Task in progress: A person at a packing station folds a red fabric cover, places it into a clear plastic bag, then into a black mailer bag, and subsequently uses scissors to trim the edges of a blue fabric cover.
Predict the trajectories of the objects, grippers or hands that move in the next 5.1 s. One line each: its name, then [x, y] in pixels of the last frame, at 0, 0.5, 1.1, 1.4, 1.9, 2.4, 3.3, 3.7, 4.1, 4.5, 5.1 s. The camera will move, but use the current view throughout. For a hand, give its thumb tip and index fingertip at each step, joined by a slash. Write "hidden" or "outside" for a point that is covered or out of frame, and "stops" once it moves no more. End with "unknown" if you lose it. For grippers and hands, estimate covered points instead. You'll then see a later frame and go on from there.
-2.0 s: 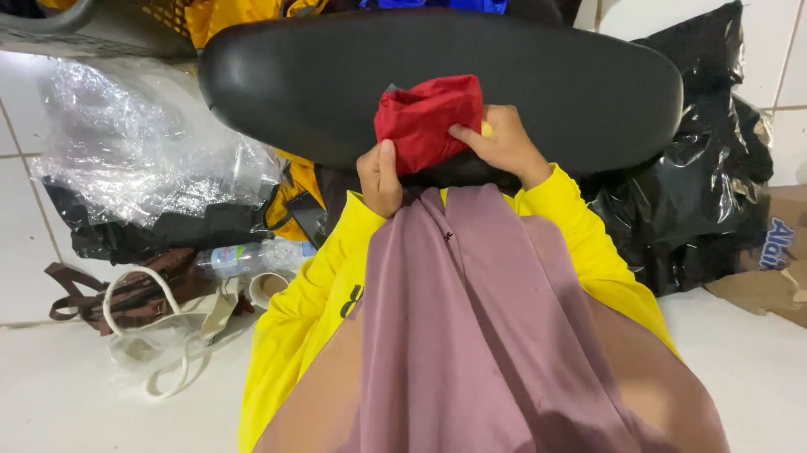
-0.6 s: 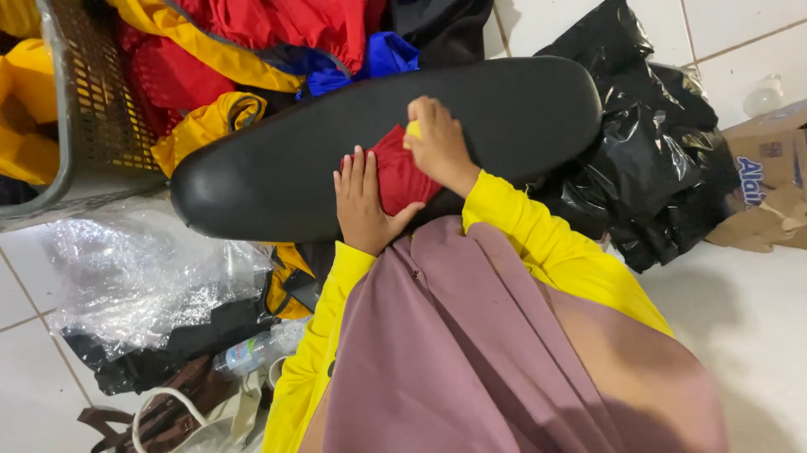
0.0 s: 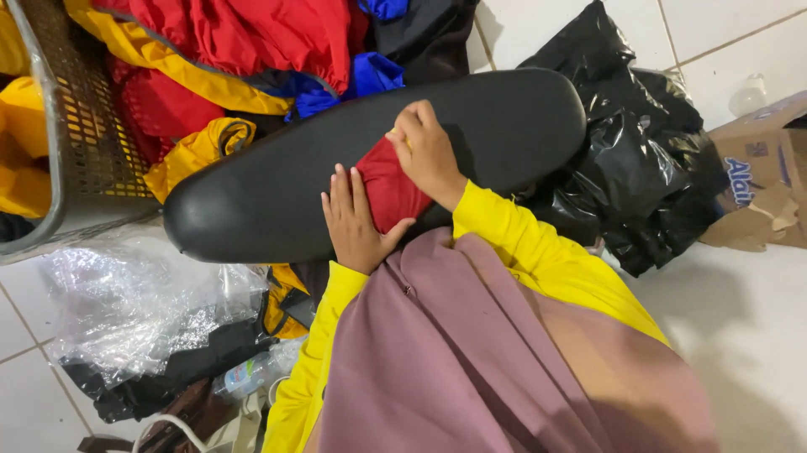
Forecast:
red fabric cover with gray trim: [390, 184] [378, 192] [411, 151] [392, 176] [396, 176] [392, 174] [392, 163] [394, 149] [373, 144] [358, 158] [362, 158]
yellow sponge: [397, 135] [385, 166] [392, 188] [412, 149] [417, 159] [410, 162] [472, 176] stops
left hand: [414, 218]/[357, 171] [402, 239]/[368, 181] [388, 187]/[394, 172] [381, 196]/[380, 216] [386, 193]/[383, 220] [385, 195]/[382, 220] [374, 181]/[382, 182] [365, 180]/[366, 172] [371, 187]/[361, 185] [137, 271]/[111, 274] [193, 277]/[169, 282]
right hand: [387, 134]/[405, 138] [379, 152]/[388, 153] [379, 194]/[389, 199] [414, 132]/[417, 134] [413, 137]/[415, 136] [407, 143]/[406, 140] [465, 174]/[474, 156] [485, 113]/[419, 116] [378, 159]/[381, 121] [367, 163]/[371, 131] [369, 164]/[375, 133]

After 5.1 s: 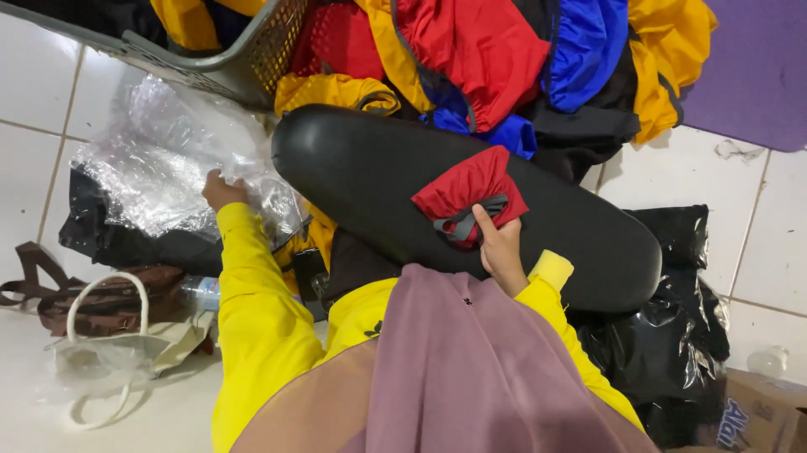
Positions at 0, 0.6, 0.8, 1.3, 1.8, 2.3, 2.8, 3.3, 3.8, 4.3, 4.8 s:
red fabric cover with gray trim: [470, 195] [470, 195] [470, 192] [507, 185] [591, 194] [594, 198] [572, 219] [563, 214] [522, 203] [539, 212] [515, 228]
clear plastic bag: hidden [188, 152] [251, 115] [413, 177] [437, 184] [390, 97] [416, 168] [393, 168] [402, 165] [420, 169] [433, 170]
left hand: [240, 181]/[219, 172] [187, 132]/[184, 122] [267, 126]/[279, 110] [414, 203]/[421, 176] [423, 135]/[382, 93] [466, 134]/[471, 131] [466, 217]/[446, 221] [454, 201]/[461, 190] [457, 202]/[468, 185] [474, 196]/[479, 183] [482, 205]/[493, 195]
right hand: [474, 203]/[494, 184] [473, 202]/[493, 182] [478, 201]/[494, 181] [508, 199]/[531, 179] [584, 211]/[621, 198] [597, 218]/[622, 199] [570, 245]/[599, 222] [557, 231]/[597, 228] [515, 224]/[546, 218] [531, 229]/[559, 217] [516, 243]/[528, 221]

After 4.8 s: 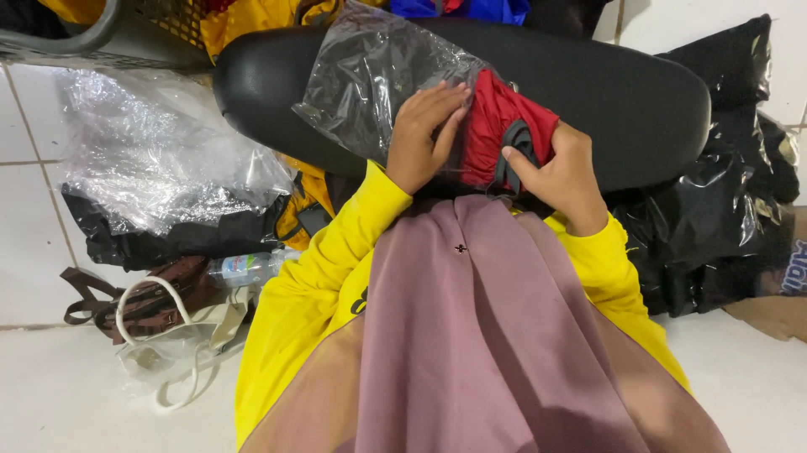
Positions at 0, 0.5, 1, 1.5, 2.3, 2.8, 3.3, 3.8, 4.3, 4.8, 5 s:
red fabric cover with gray trim: [503, 131] [492, 149] [483, 126] [478, 111] [476, 97] [474, 87] [450, 135] [421, 87] [386, 59] stops
clear plastic bag: [391, 88] [392, 84] [392, 48] [404, 44] [415, 50] [417, 41] [401, 76] [408, 64] [401, 99] [414, 109] [417, 109]
left hand: [460, 113]/[470, 97] [478, 113]/[480, 99] [445, 138]/[444, 104] [445, 165]/[435, 148] [431, 136]/[406, 108] [438, 142]/[420, 126] [423, 168]/[416, 140] [408, 173]/[396, 153] [414, 222]/[414, 208] [361, 141]/[365, 111] [388, 141]/[406, 124]
right hand: [507, 149]/[517, 117] [476, 157]/[506, 155] [480, 130]/[503, 97] [479, 114]/[542, 74] [490, 134]/[462, 110] [494, 124]/[468, 93] [449, 196]/[450, 139] [425, 143]/[411, 121] [394, 116]/[372, 75] [515, 170]/[506, 156] [492, 137]/[472, 106]

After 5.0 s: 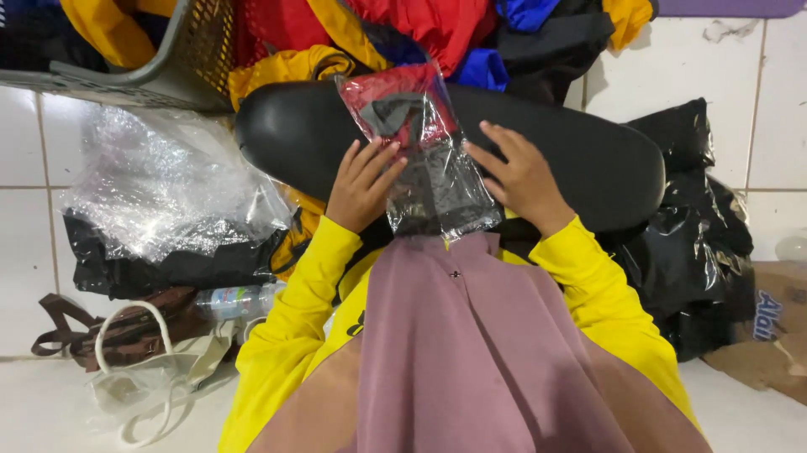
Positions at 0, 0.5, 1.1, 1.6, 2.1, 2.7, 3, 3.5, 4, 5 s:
red fabric cover with gray trim: [398, 108] [406, 160] [409, 179] [406, 180] [417, 180] [438, 173] [437, 165] [433, 140] [415, 180] [410, 178]
clear plastic bag: [420, 148] [421, 185] [414, 198] [406, 170] [420, 175] [441, 180] [433, 150] [432, 153] [415, 183] [408, 180]
left hand: [393, 174]/[411, 159] [382, 224]/[393, 193] [362, 201]/[377, 170] [361, 169]/[352, 154] [396, 185]/[390, 163] [424, 209]/[421, 152] [385, 139]/[404, 128] [384, 145]/[392, 134] [371, 191]/[379, 192] [373, 184]/[375, 189]
right hand: [483, 177]/[467, 148] [478, 196]/[463, 193] [450, 203]/[465, 201] [433, 156]/[445, 155] [439, 162]/[457, 157] [469, 162]/[477, 156] [471, 147]/[475, 149] [472, 147]/[474, 150] [465, 188]/[459, 196] [392, 233]/[377, 208]

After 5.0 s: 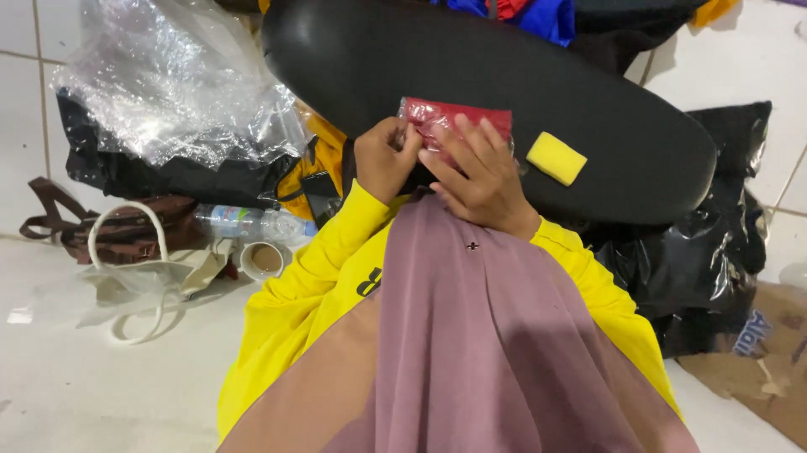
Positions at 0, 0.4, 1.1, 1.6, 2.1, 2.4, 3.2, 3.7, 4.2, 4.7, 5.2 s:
red fabric cover with gray trim: [456, 128] [432, 134] [438, 132] [439, 131] [438, 130] [437, 133] [476, 136] [593, 131] [525, 138] [561, 127] [564, 180]
clear plastic bag: [454, 130] [429, 135] [435, 133] [436, 131] [435, 130] [434, 133] [476, 136] [593, 131] [525, 138] [561, 127] [563, 184]
black mailer bag: hidden hidden hidden hidden hidden [165, 170] [372, 163] [417, 108] [424, 106] [233, 21] [416, 93]
left hand: [413, 127]/[413, 133] [322, 141]/[317, 130] [235, 172]/[226, 178] [232, 175]/[224, 179] [234, 166]/[222, 177] [224, 167]/[214, 172] [278, 190]/[273, 184] [371, 85]/[369, 92] [375, 136]/[381, 111] [283, 71]/[277, 60] [471, 90]/[482, 75]
right hand: [427, 185]/[416, 154] [422, 166]/[408, 124] [426, 163]/[415, 120] [426, 159]/[416, 118] [426, 158]/[416, 117] [423, 160]/[414, 120] [459, 155]/[479, 90] [580, 121]/[604, 113] [507, 134]/[540, 117] [557, 115]/[572, 105] [584, 207]/[570, 139]

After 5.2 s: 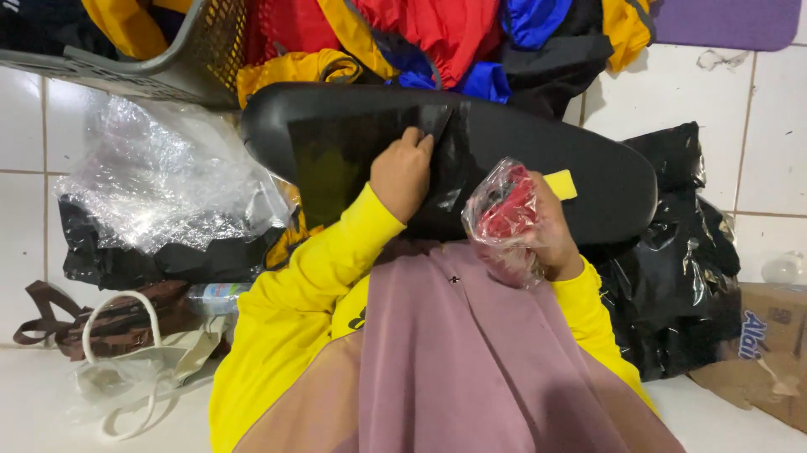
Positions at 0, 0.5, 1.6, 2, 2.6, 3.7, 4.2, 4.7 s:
red fabric cover with gray trim: [507, 216] [480, 198] [480, 219] [473, 217] [466, 205] hidden hidden hidden
clear plastic bag: [507, 220] [480, 198] [480, 219] [473, 217] [466, 207] hidden hidden hidden
black mailer bag: [376, 161] [378, 154] [396, 129] [391, 136] [395, 135] [397, 128] [372, 127] [391, 134]
left hand: [422, 152]/[429, 139] [428, 166]/[435, 144] [471, 179]/[480, 167] [460, 180]/[470, 169] [449, 180]/[448, 140] [461, 206]/[465, 151] [437, 230]/[450, 173] [417, 201]/[429, 189]
right hand: [524, 236]/[506, 181] [472, 189]/[487, 160] [461, 205]/[491, 173] [471, 238]/[472, 182] [489, 202]/[490, 177] [440, 204]/[434, 190] [416, 204]/[416, 194] [454, 175]/[480, 118]

